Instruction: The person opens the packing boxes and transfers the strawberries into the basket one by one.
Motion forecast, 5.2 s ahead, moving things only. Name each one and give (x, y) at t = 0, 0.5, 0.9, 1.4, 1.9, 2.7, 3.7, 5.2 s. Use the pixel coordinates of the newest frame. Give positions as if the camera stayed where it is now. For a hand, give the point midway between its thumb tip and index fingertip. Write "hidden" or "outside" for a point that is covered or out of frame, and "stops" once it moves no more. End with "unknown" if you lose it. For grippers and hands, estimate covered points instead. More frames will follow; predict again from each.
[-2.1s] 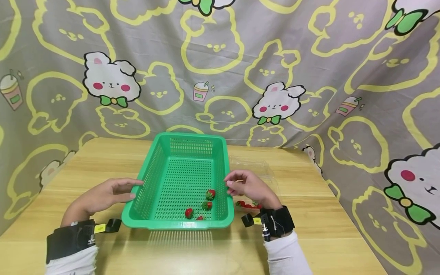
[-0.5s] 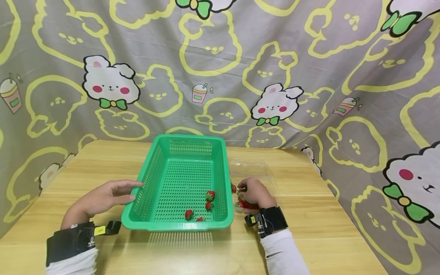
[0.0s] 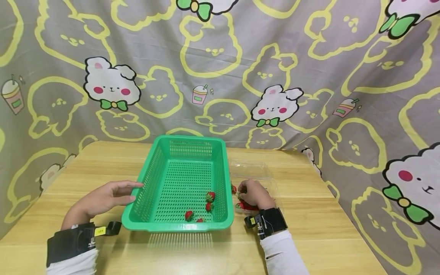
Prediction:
small red strawberry: hidden hidden (241, 199) (242, 197) (242, 193) (240, 188) (240, 181) (227, 185)
right hand: (239, 196) (239, 193) (240, 192) (240, 198) (240, 192) (239, 186) (240, 180) (227, 185)

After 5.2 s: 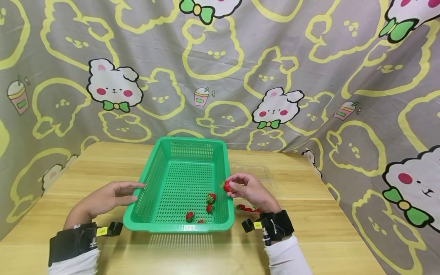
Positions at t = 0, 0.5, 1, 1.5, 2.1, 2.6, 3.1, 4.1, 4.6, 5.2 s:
small red strawberry: (228, 186) (198, 212) stops
strawberry with long leafy stem: hidden hidden (249, 192) (249, 192) (249, 191) (249, 190) (251, 192) (248, 190) (246, 185) (242, 184)
right hand: (227, 186) (231, 184) (246, 182) (252, 190) (251, 200) (251, 197) (251, 193) (249, 185) (248, 182) (243, 181)

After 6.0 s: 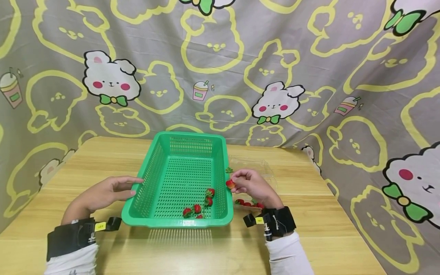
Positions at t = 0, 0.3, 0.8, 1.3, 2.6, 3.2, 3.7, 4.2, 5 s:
strawberry with long leafy stem: (230, 184) (228, 185) (225, 185) (203, 211) stops
large red strawberry: (240, 202) (240, 202) (240, 202) (240, 202) (241, 197) (241, 190) (240, 188) (238, 186) (236, 181)
right hand: (231, 181) (228, 182) (226, 184) (237, 187) (240, 192) (240, 185) (240, 183) (239, 181) (237, 177)

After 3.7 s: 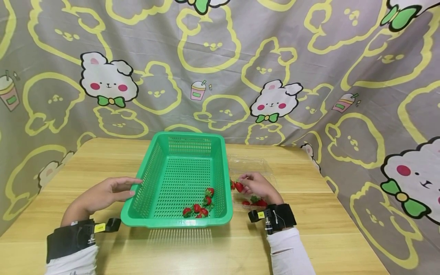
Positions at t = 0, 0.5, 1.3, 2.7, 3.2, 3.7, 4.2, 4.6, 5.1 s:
large red strawberry: (239, 187) (237, 185) (235, 181) (210, 210) stops
small red strawberry: (246, 202) (246, 202) (246, 202) (246, 202) (246, 202) (246, 200) (246, 196) (244, 191) (242, 187)
right hand: (239, 182) (238, 180) (236, 176) (230, 178) (247, 192) (247, 204) (246, 197) (243, 188) (242, 184)

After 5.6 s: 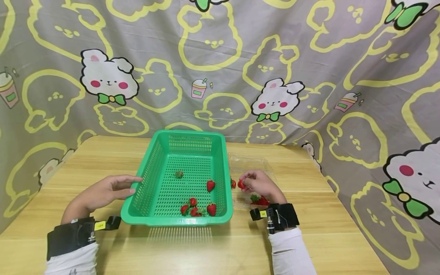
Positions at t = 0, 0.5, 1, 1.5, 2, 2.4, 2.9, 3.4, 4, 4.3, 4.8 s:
small red strawberry: (242, 184) (240, 180) (238, 177) (234, 178) (229, 180) (226, 181) (193, 180) stops
right hand: (242, 181) (242, 178) (239, 175) (235, 175) (228, 179) (226, 179) (235, 175) (246, 177) (247, 186) (246, 188) (244, 189)

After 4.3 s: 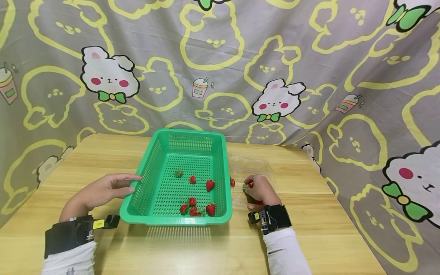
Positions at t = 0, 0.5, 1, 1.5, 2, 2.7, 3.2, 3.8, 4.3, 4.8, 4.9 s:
large red strawberry: (249, 186) (247, 188) (245, 188) (244, 187) (242, 186) (241, 184) (239, 182) (237, 180) (233, 181) (229, 183) (228, 183)
right hand: (245, 188) (243, 190) (244, 184) (243, 183) (242, 182) (241, 179) (240, 178) (237, 174) (233, 175) (229, 177) (228, 177)

